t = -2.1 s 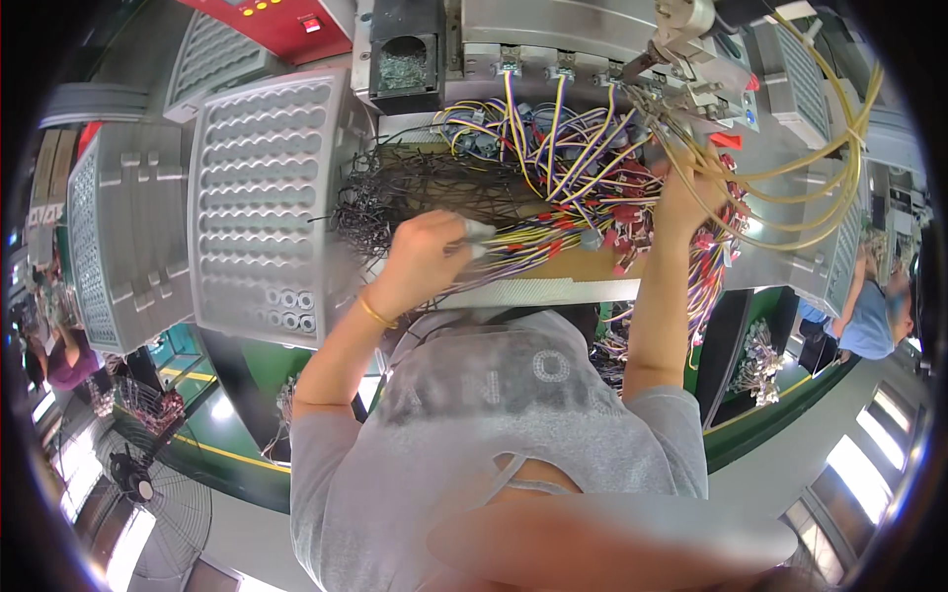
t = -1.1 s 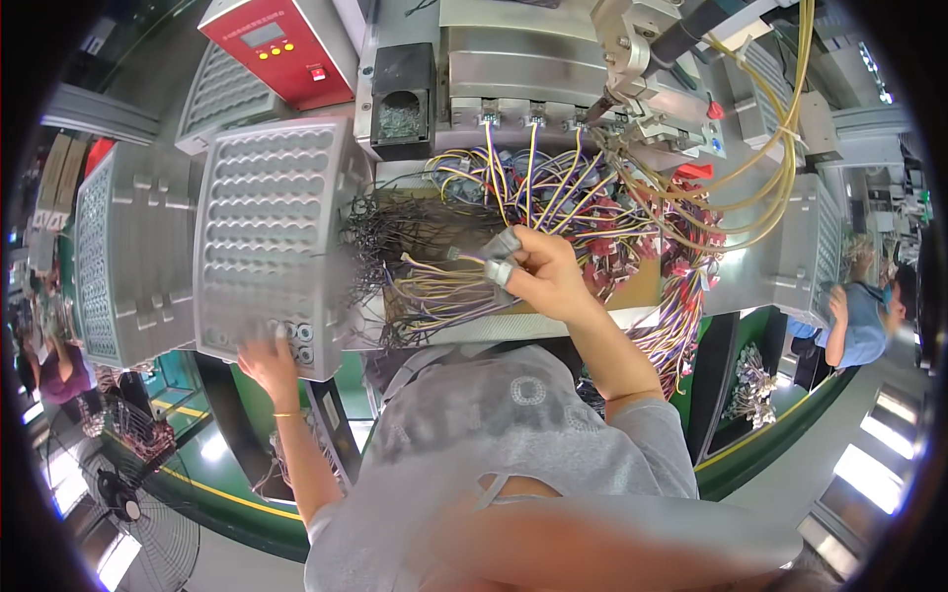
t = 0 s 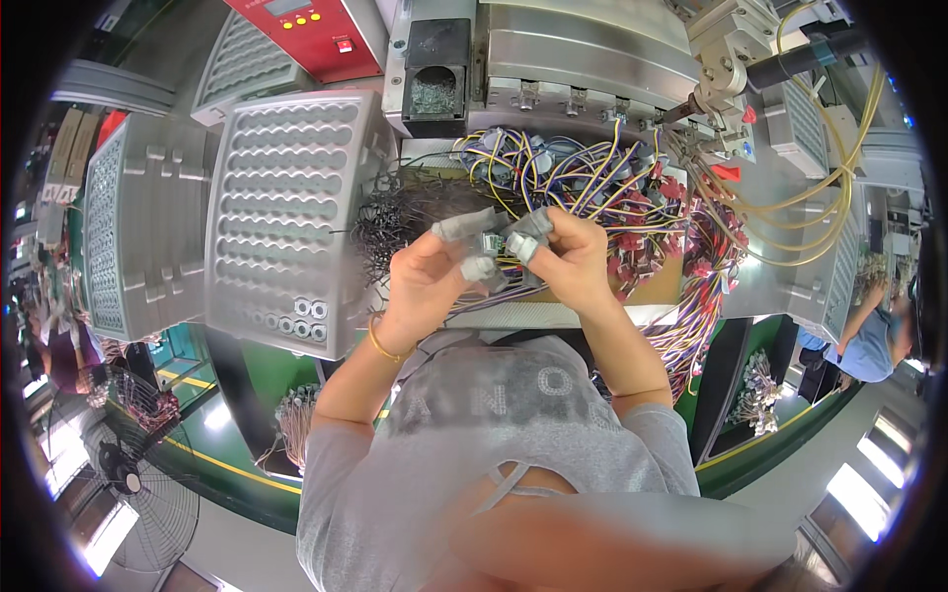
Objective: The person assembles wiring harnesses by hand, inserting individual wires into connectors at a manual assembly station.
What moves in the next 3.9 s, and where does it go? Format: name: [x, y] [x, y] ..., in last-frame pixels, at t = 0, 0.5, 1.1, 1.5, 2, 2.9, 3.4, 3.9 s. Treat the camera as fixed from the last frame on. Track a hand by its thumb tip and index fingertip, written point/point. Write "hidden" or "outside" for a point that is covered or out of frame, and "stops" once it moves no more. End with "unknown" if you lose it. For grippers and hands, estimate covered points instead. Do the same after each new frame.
wire harness with connector: [505, 241] [515, 251] [694, 196] [669, 170] [657, 139] stops
small metal ring: [490, 243] [507, 250] [585, 183] [618, 155] [652, 127] stops
wire harness with connector: hidden hidden hidden hidden [444, 241] [491, 232] [494, 260] [507, 255]
small metal ring: hidden hidden hidden hidden hidden [291, 315] [455, 256] [486, 253]
left hand: [484, 263]/[483, 216] [495, 261]/[500, 224] [570, 225]/[573, 189] [456, 212]/[461, 184] [414, 245]/[436, 222] [306, 308]/[286, 300] [459, 272]/[459, 236] [491, 274]/[493, 232]
right hand: [514, 241]/[518, 240] [521, 255]/[525, 253] [707, 180]/[706, 188] [703, 156]/[692, 149] [570, 238]/[572, 215] [515, 244]/[507, 229] [512, 265]/[503, 251] [524, 259]/[525, 255]

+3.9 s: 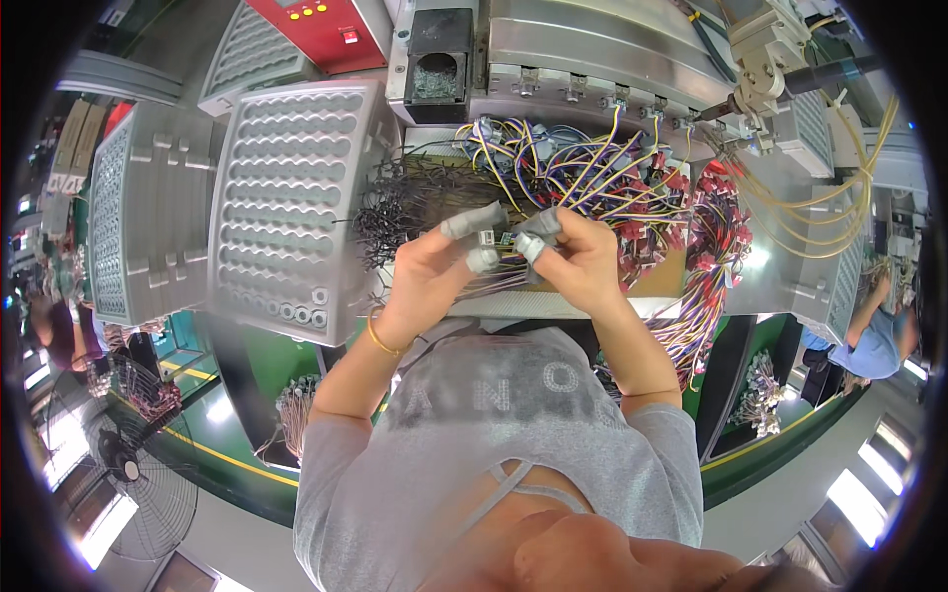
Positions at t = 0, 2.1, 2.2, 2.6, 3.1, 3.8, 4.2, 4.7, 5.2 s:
wire harness with connector: [507, 240] [724, 176] hidden hidden hidden hidden hidden hidden hidden
wire harness with connector: hidden hidden hidden hidden [451, 239] [493, 133] [454, 170] [446, 214] [475, 216]
small metal ring: hidden hidden hidden hidden hidden hidden [297, 303] [429, 214] [466, 215]
left hand: [490, 258]/[493, 216] [510, 198]/[516, 175] [461, 185]/[464, 158] [406, 219]/[409, 191] [408, 194]/[406, 163] [313, 246]/[309, 223] [313, 299]/[297, 290] [439, 233]/[429, 190] [452, 231]/[454, 196]
right hand: [524, 244]/[525, 240] [709, 174]/[706, 178] [735, 195]/[727, 193] [451, 250]/[452, 238] [475, 243]/[465, 228] [513, 142]/[502, 127] [469, 186]/[481, 182] [469, 215]/[471, 211] [477, 238]/[485, 223]

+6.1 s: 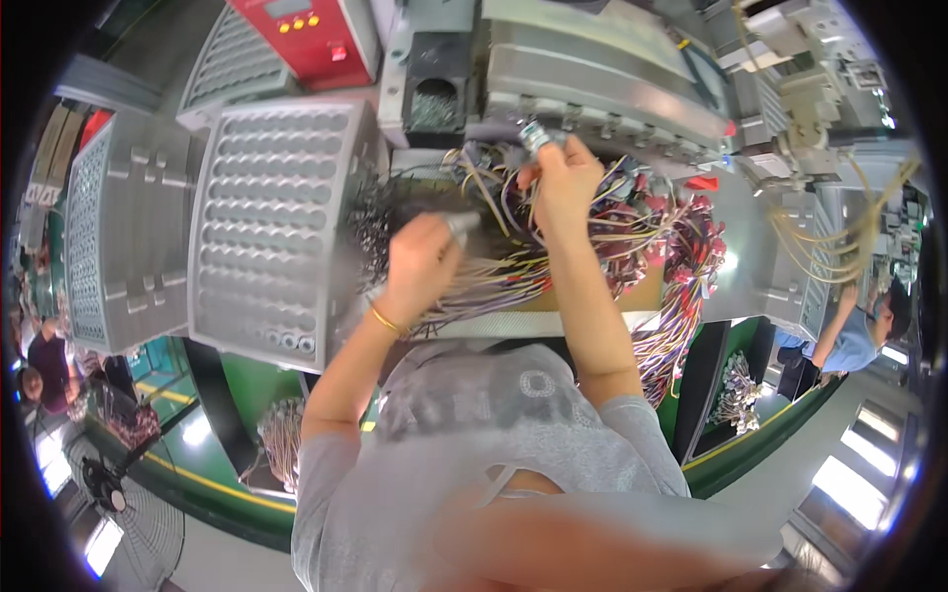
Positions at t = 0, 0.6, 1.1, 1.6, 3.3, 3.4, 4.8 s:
bundle of multicolored wires: [496, 281] [496, 281] [496, 281] [496, 281] [518, 260] [518, 262] [550, 312]
bundle of black wires: [388, 215] [388, 215] [388, 215] [388, 215] [388, 215] [388, 215] [429, 244]
wire harness with connector: hidden [450, 248] [443, 241] [474, 254] hidden hidden hidden
left hand: [457, 238]/[468, 223] [417, 256]/[439, 233] [418, 248]/[432, 228] [442, 249]/[465, 228] [476, 279]/[485, 244] [475, 281]/[484, 245] [502, 348]/[511, 321]
right hand: [542, 142]/[534, 144] [494, 242]/[492, 220] [475, 252]/[464, 236] [495, 250]/[486, 211] [689, 211]/[688, 192] [705, 207]/[706, 188] [522, 256]/[503, 250]

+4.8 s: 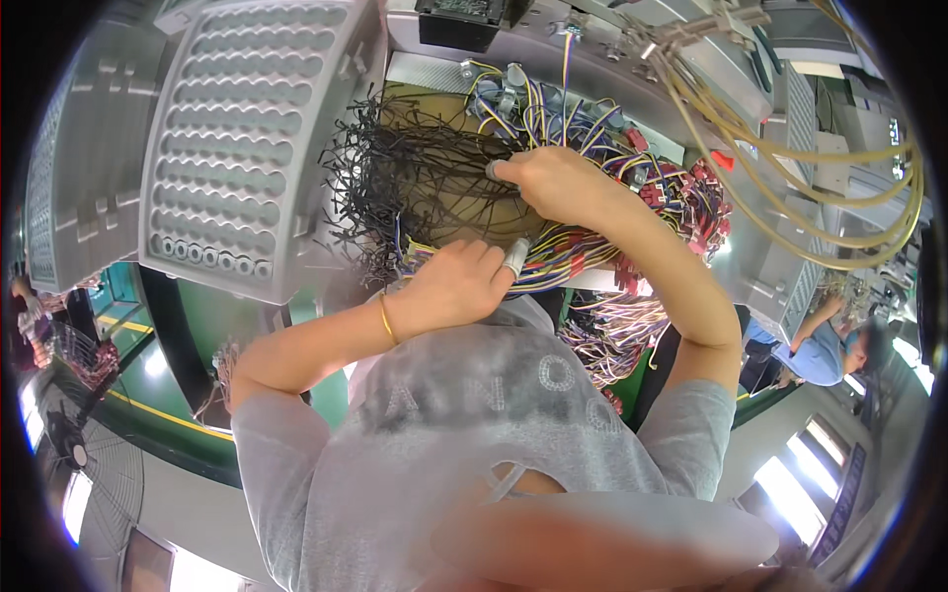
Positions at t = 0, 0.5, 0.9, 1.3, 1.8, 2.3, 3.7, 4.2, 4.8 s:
bundle of multicolored wires: [548, 258] [555, 263] [552, 253] [516, 225] [475, 217] stops
bundle of black wires: [422, 160] [425, 165] [428, 151] [436, 100] [405, 109] stops
wire harness with connector: hidden hidden hidden hidden hidden hidden [464, 159] [488, 140] [453, 148]
small metal ring: [160, 244] [160, 244] [160, 244] [160, 244] [160, 244] [160, 244] hidden [163, 252] [408, 155]
left hand: [487, 291]/[502, 262] [494, 292]/[499, 273] [488, 284]/[503, 257] [462, 227]/[479, 182] [443, 183]/[453, 156] [445, 222]/[456, 203] [423, 160]/[453, 119] [179, 251]/[164, 252] [404, 169]/[399, 120]
right hand: [525, 190]/[504, 180] [513, 220]/[504, 215] [499, 187]/[508, 177] [549, 128]/[561, 129] [522, 179]/[511, 150] [485, 170]/[466, 156] [480, 164]/[465, 137] [509, 141]/[500, 121] [483, 156]/[479, 148]

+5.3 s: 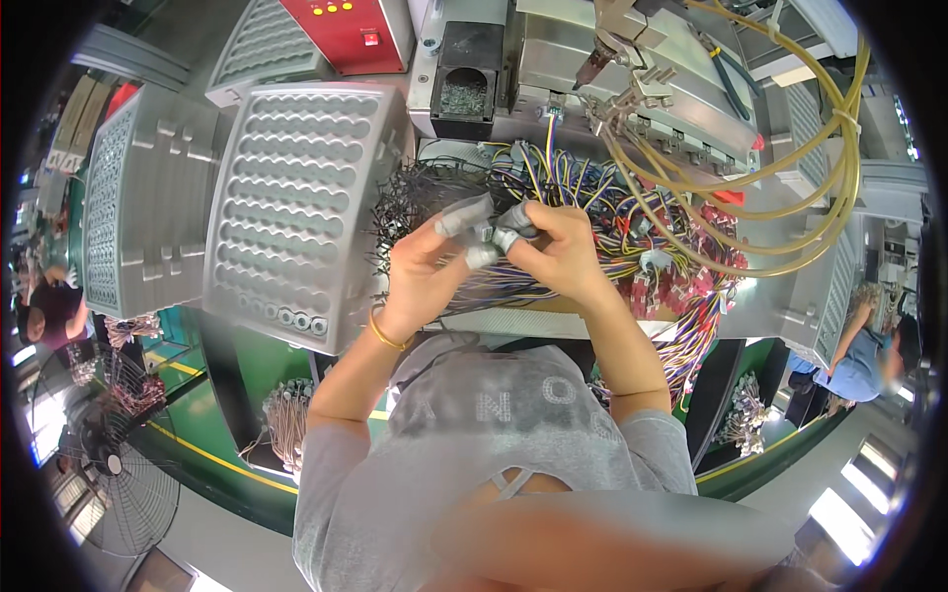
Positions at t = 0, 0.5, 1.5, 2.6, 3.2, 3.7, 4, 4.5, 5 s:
wire harness with connector: [495, 229] [525, 212] [597, 134] stops
small metal ring: [484, 232] [517, 211] [599, 123] stops
wire harness with connector: hidden hidden hidden [530, 238] [434, 226] [521, 208] [506, 203] [481, 218] [480, 241]
small metal ring: [243, 302] [243, 302] [243, 302] [243, 302] [243, 302] [240, 299] [239, 298] [398, 233] [458, 237]
left hand: [482, 247]/[482, 206] [513, 220]/[526, 187] [460, 244]/[480, 220] [400, 228]/[404, 206] [409, 253]/[403, 232] [261, 277]/[251, 284] [250, 291]/[242, 289] [416, 245]/[414, 199] [459, 256]/[456, 210]
right hand: [511, 236]/[516, 233] [535, 207]/[533, 197] [562, 230]/[549, 214] [539, 240]/[530, 203] [465, 237]/[455, 223] [528, 215]/[517, 207] [517, 213]/[508, 205] [490, 232]/[481, 218] [488, 239]/[491, 238]

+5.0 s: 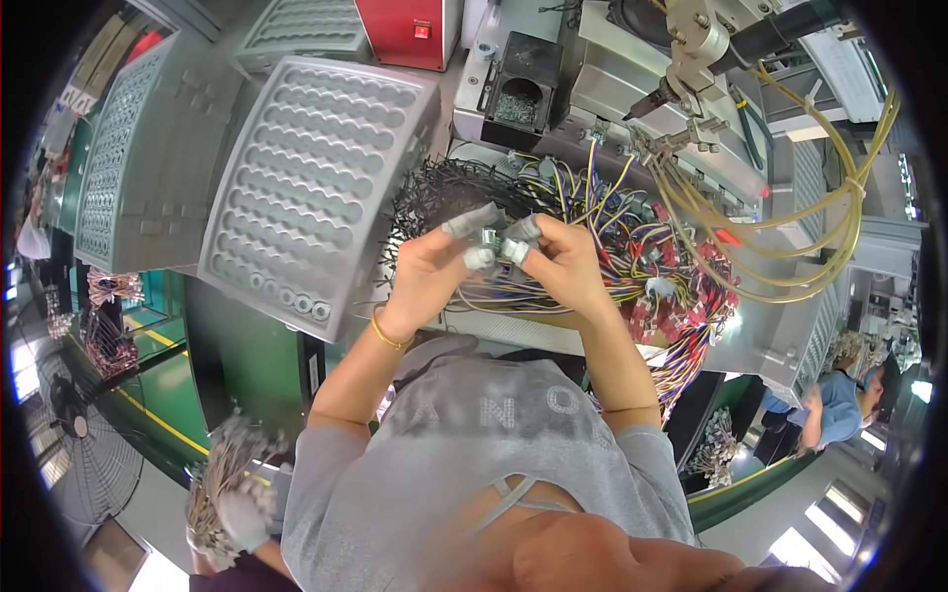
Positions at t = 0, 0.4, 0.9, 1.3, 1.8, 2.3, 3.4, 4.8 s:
wire harness with connector: [504, 244] [507, 244] [535, 246] [512, 230] [550, 240] [647, 214] hidden hidden
small metal ring: [489, 237] [495, 242] [519, 248] [495, 231] [544, 238] hidden hidden hidden
wire harness with connector: hidden hidden hidden hidden hidden hidden [498, 241] [566, 272]
left hand: [483, 256]/[486, 211] [490, 264]/[495, 216] [525, 261]/[528, 239] [487, 224]/[502, 207] [539, 243]/[555, 219] [526, 230]/[529, 199] [472, 233]/[487, 204] [469, 207]/[463, 185]
right hand: [512, 244]/[515, 243] [521, 251]/[525, 247] [549, 253]/[536, 236] [524, 234]/[514, 221] [548, 239]/[540, 225] [670, 190]/[663, 190] [530, 257]/[516, 241] [583, 277]/[570, 249]

